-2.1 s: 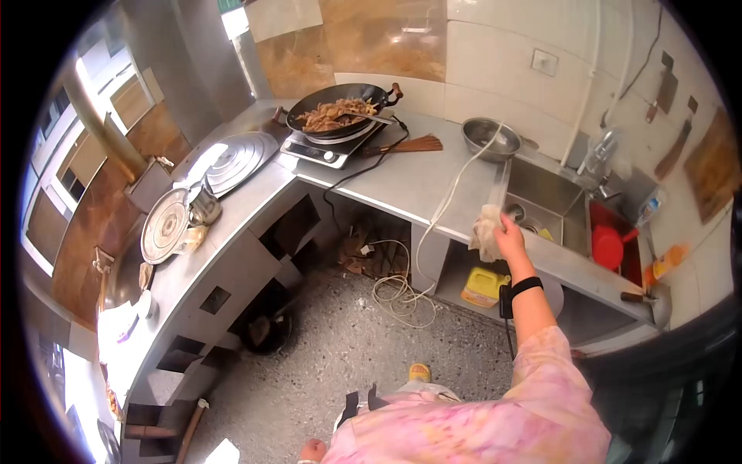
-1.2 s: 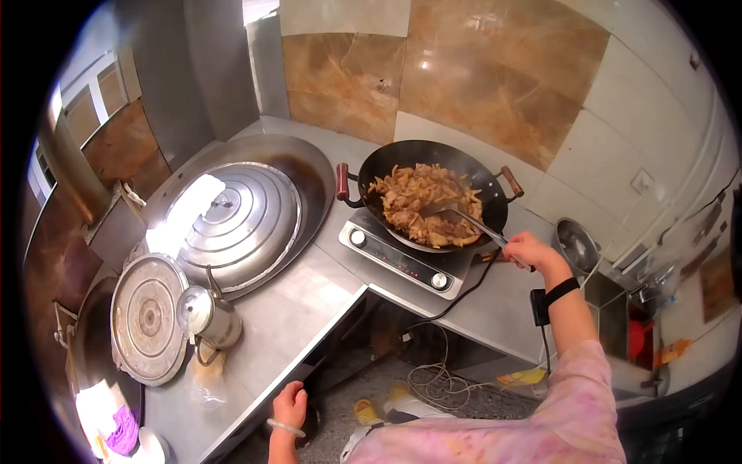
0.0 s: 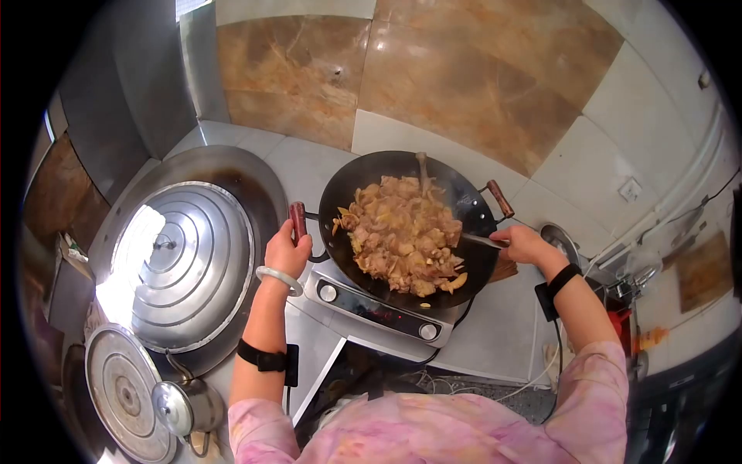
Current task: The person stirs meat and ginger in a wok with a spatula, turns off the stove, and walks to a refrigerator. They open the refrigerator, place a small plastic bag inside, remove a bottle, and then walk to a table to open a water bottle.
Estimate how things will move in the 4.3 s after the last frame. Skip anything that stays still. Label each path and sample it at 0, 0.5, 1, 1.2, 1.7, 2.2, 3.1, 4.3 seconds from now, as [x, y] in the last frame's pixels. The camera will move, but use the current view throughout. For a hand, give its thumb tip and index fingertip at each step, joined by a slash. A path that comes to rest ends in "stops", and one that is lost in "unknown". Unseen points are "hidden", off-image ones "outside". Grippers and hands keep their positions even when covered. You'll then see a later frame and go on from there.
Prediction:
metal spatula: [478, 239] [459, 218] [522, 247] [478, 262] [455, 226] [488, 229] [440, 263] [445, 253]
right hand: [505, 249]/[494, 235] [519, 244]/[501, 224] [577, 235]/[563, 230] [533, 259]/[522, 251] [493, 245]/[487, 230] [559, 248]/[552, 233] [462, 287]/[454, 266] [475, 284]/[467, 267]

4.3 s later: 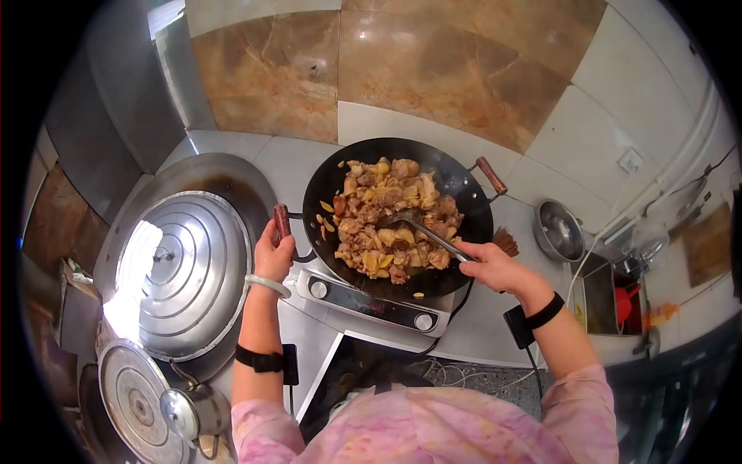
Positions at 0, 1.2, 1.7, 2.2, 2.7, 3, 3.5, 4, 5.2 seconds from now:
metal spatula: [431, 235] [438, 250] [445, 217] [451, 226] [453, 220] [470, 247] [492, 264] [478, 239] [458, 256]
left hand: [289, 235]/[278, 216] [290, 236]/[275, 219] [289, 235]/[277, 221] [288, 236]/[277, 225] [324, 348]/[327, 350] [339, 403]/[337, 405] [329, 407]/[327, 409] [330, 412]/[326, 412] [339, 420]/[335, 420]
right hand: [467, 267]/[458, 249] [483, 288]/[472, 263] [471, 242]/[465, 228] [484, 262]/[477, 241] [484, 251]/[476, 237] [520, 279]/[507, 264] [550, 299]/[536, 278] [528, 278]/[515, 261] [501, 283]/[489, 266]

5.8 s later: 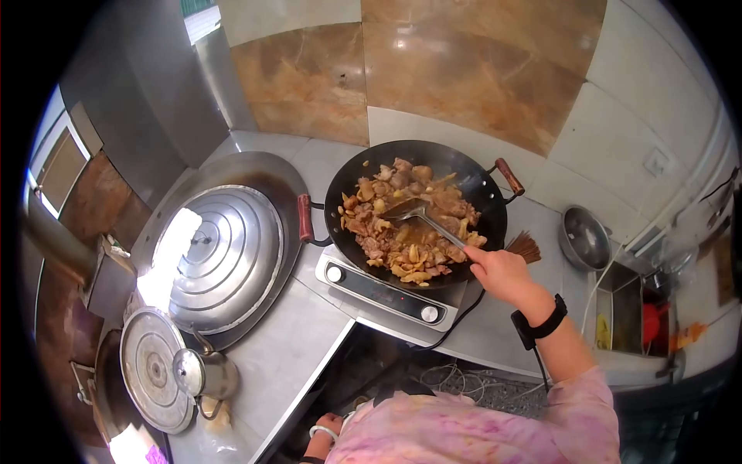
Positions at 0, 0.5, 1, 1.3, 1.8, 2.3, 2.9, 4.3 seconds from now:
metal spatula: [437, 227] [414, 213] [419, 235] [417, 226] [403, 191] [418, 240] [454, 251] [473, 243]
left hand: [339, 414]/[338, 416] [328, 425]/[327, 426] [326, 427]/[325, 428] [329, 424]/[327, 424] [330, 423]/[328, 424] [330, 420]/[327, 422] [335, 413]/[334, 415] [336, 413]/[335, 414]
right hand: [475, 263]/[467, 247] [447, 250]/[441, 237] [458, 273]/[452, 255] [454, 264]/[447, 249] [431, 222]/[426, 206] [468, 278]/[458, 258] [494, 292]/[486, 275] [500, 282]/[495, 264]

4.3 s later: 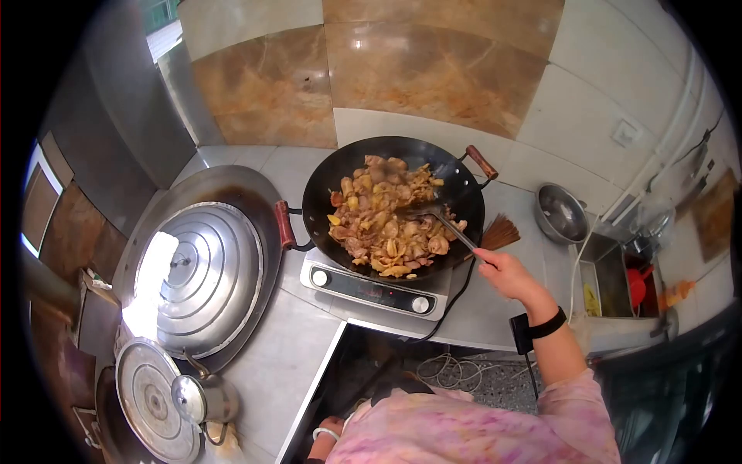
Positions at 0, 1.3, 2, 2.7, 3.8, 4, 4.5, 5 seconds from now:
metal spatula: [454, 230] [473, 241] stops
right hand: [486, 264]/[479, 248] [491, 281]/[478, 279] stops

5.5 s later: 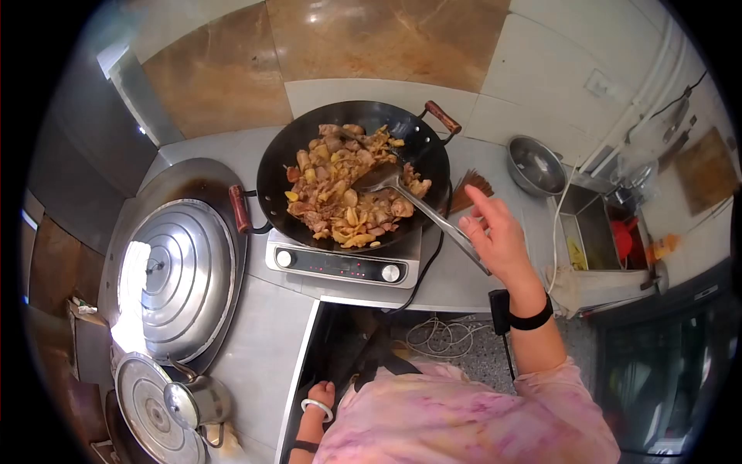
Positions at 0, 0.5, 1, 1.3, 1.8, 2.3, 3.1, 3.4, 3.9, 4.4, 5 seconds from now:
left hand: [331, 380]/[330, 382] [412, 332]/[422, 334] [419, 371]/[429, 355] [428, 356]/[426, 360] [389, 305]/[402, 339] [414, 323]/[416, 326] [451, 337]/[472, 314] [474, 326]/[482, 293] [477, 326]/[489, 314] [63, 256]/[66, 255] unknown
right hand: [462, 217]/[470, 190] [652, 439]/[692, 375] [621, 423]/[671, 258] [609, 341]/[568, 174] [550, 236]/[478, 136] [563, 200]/[519, 134] [551, 187]/[510, 135] [538, 198]/[509, 137] [532, 170]/[502, 136] [475, 215]/[475, 199] [292, 358]/[298, 344]

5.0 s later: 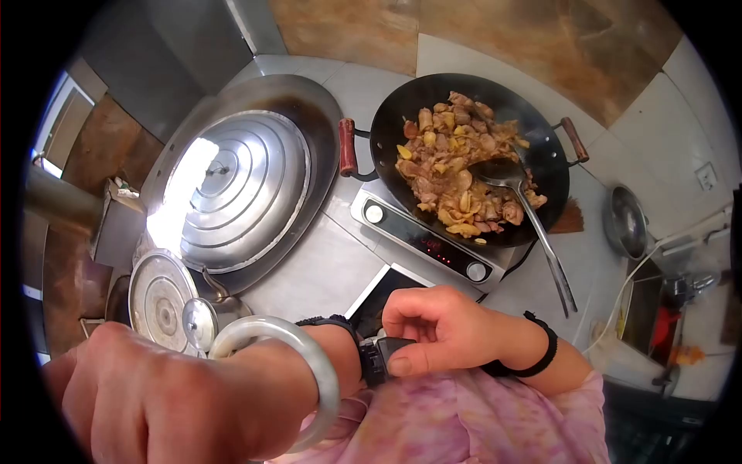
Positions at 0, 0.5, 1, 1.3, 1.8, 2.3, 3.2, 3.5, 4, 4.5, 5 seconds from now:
metal spatula: [537, 226] [537, 226] [537, 226] [534, 219] [547, 204] [621, 203] [524, 142] [596, 195] [507, 179] [537, 149] [555, 232]
right hand: [392, 361]/[395, 341] [418, 307]/[412, 325] [415, 320]/[398, 329] [561, 270]/[565, 246] [583, 278]/[579, 273] [686, 212]/[676, 194] [598, 184]/[582, 153] [659, 201]/[646, 181] [535, 200]/[536, 187] [610, 191]/[595, 155] [630, 225]/[623, 216]

